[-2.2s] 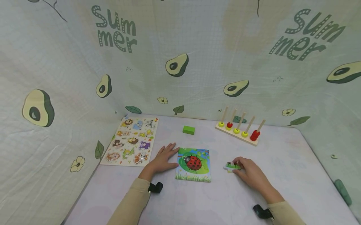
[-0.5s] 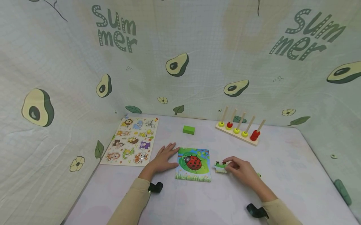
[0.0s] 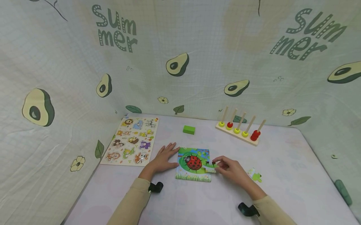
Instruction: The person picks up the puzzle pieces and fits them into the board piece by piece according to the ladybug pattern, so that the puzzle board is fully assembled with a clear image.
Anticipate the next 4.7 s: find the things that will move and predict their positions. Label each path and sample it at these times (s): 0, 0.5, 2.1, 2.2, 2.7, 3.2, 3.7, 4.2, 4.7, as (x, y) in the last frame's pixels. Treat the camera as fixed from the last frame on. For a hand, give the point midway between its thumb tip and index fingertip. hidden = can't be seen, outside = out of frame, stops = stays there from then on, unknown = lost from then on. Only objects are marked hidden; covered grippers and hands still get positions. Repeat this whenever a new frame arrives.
green puzzle piece with black legs: (210, 167) (199, 171) (195, 173) stops
right hand: (216, 167) (204, 171) (196, 178) (196, 178) (195, 178) (198, 175) (215, 171) (237, 170) (251, 172)

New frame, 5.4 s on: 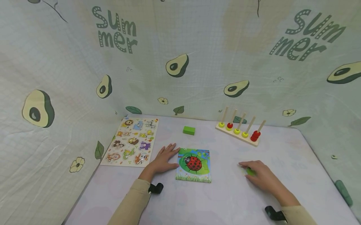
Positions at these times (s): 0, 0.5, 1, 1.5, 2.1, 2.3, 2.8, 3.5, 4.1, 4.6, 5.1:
light green and white puzzle piece: (250, 172) (248, 171) (249, 171) (248, 170) (245, 169) (243, 170) (240, 169) (237, 166) (228, 164) (219, 166) (211, 168)
right hand: (245, 172) (250, 172) (251, 174) (250, 172) (248, 169) (246, 169) (242, 169) (241, 165) (232, 163) (223, 166) (215, 169)

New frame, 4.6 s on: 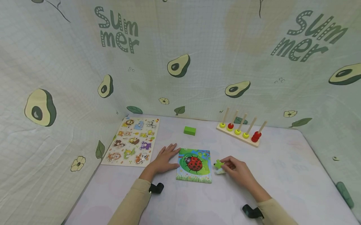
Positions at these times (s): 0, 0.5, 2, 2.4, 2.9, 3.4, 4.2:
light green and white puzzle piece: (219, 166) (211, 169) (206, 173) stops
right hand: (223, 166) (215, 169) (205, 178) stops

